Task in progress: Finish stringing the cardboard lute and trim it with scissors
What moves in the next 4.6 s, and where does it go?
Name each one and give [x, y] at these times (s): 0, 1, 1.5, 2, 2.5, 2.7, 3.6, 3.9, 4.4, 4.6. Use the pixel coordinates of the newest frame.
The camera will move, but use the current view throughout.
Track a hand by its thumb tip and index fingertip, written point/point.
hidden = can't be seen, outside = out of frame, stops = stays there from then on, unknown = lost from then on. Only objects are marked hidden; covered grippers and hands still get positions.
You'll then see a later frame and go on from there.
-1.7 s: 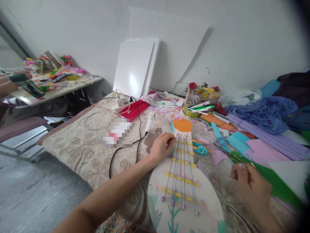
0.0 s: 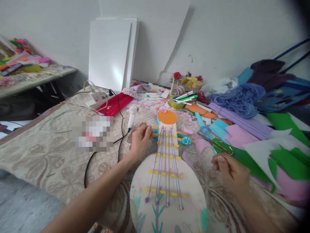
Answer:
decorated cardboard lute: [166, 176] [166, 184] [166, 184] [166, 183] stops
left hand: [151, 127]/[152, 136] [154, 129]/[155, 137] [153, 131]/[152, 140] [157, 137]/[153, 146] [157, 137]/[154, 147] [157, 138]/[153, 148] [153, 137]/[152, 142] [154, 139]/[151, 145] [155, 136]/[152, 142] [155, 136]/[151, 140]
right hand: [218, 159]/[214, 164] [206, 215]/[181, 180] [199, 199]/[180, 170] [185, 189]/[170, 166] [174, 184]/[162, 164] [183, 184]/[171, 164] [196, 164]/[190, 154] [192, 162]/[187, 155] [192, 164]/[186, 156] [190, 173]/[181, 164]

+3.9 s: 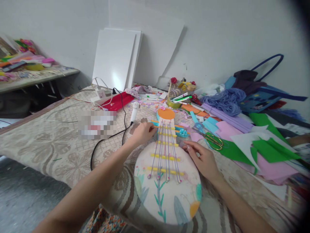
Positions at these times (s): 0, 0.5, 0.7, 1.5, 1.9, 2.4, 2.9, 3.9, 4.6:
right hand: [189, 148]/[184, 142] [188, 149]/[183, 144] [187, 154]/[179, 147] [182, 186]/[177, 172] [179, 183]/[176, 170] [188, 161]/[183, 152] [185, 153]/[179, 149] [201, 144]/[196, 144] [179, 186]/[173, 183]

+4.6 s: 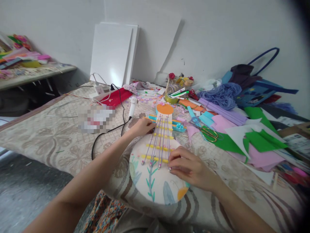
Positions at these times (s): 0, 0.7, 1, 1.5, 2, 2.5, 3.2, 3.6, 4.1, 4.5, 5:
left hand: [156, 125]/[151, 132] [156, 124]/[150, 132] [156, 125]/[151, 132] [134, 122]/[134, 126] [107, 120]/[99, 107] [108, 119]/[99, 106] [149, 134]/[150, 127] [153, 134]/[154, 131] [146, 127]/[147, 123] [137, 113]/[133, 113] [136, 109]/[135, 110]
right hand: [173, 172]/[168, 169] [172, 170]/[168, 173] [185, 151]/[180, 148] [188, 140]/[183, 138] [186, 141]/[183, 138] [187, 141]/[183, 138] [180, 144]/[175, 139] [179, 143]/[172, 142] stops

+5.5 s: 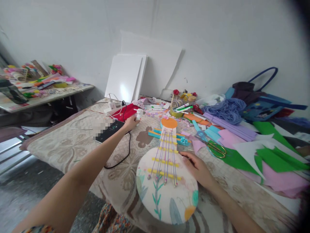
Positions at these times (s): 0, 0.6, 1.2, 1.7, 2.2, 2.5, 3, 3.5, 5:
decorated cardboard lute: [167, 168] [167, 168] [166, 169] [166, 168] [163, 154] [160, 146] stops
left hand: [139, 121]/[138, 121] [137, 121]/[136, 116] [155, 146]/[156, 141] [156, 145]/[158, 143] [153, 136]/[155, 134] [152, 130]/[154, 129] [154, 133]/[157, 129] [206, 194]/[211, 189] [205, 176]/[210, 178]
right hand: [183, 158]/[179, 155] [185, 157]/[179, 154] [185, 157]/[179, 154] [184, 156]/[180, 147] [180, 143]/[177, 137] [175, 136]/[172, 131] [197, 131]/[194, 131] [195, 133]/[191, 128] [188, 131]/[182, 126]

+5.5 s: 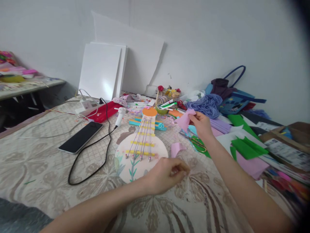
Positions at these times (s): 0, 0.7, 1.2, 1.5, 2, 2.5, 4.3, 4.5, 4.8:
gold-handled scissors: [198, 144] [197, 141] [197, 142] [200, 137] [184, 147] [224, 132] [188, 144] [187, 144] [178, 137]
triangular pink paper piece: [185, 120] [175, 143] [172, 137] [171, 137] [165, 129] [168, 131] [181, 155] [180, 154] [170, 145]
curled pink paper scrap: [176, 150] [176, 150] [176, 150] [176, 150] [179, 155] [204, 143] hidden hidden hidden
left hand: [185, 172]/[190, 170] [169, 137]/[165, 133] [167, 135]/[161, 134] [167, 134]/[168, 131] [161, 130]/[162, 122] [164, 135]/[163, 121] [141, 131]/[138, 127] [139, 131]/[134, 133] [139, 128]/[134, 135]
right hand: [189, 115]/[187, 115] [199, 140]/[201, 141] [198, 143]/[200, 144] [199, 140]/[200, 140] [180, 153]/[181, 150] [211, 132]/[213, 133] [183, 151]/[184, 149] [182, 151]/[184, 149] [171, 143]/[174, 143]

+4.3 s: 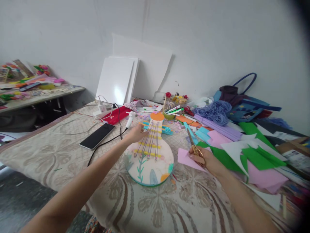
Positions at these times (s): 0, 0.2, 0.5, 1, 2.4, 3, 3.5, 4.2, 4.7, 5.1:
decorated cardboard lute: [151, 150] [151, 150] [151, 150] [151, 149] [158, 133] stops
gold-handled scissors: [195, 149] [194, 149] [184, 141] [168, 131] [185, 120] [198, 141] [200, 144] [193, 145] [188, 141] [188, 141]
triangular pink paper piece: [187, 159] [186, 158] [176, 149] [159, 136] [175, 127] [190, 161] [188, 174] [188, 172] stops
left hand: [149, 134]/[147, 130] [147, 134]/[143, 135] [147, 131]/[142, 137] [150, 131]/[143, 136] [155, 120]/[152, 123] [181, 154]/[184, 150] [183, 164]/[186, 158] [182, 162]/[186, 161] [183, 164]/[186, 162] [184, 170]/[188, 167]
right hand: [189, 155]/[191, 154] [188, 155]/[191, 154] [177, 146]/[180, 146] [162, 136]/[164, 134] [177, 125]/[181, 124] [192, 143]/[194, 145] [199, 148]/[199, 146] [195, 146]/[194, 147] [187, 155]/[186, 153] [188, 151]/[187, 151]

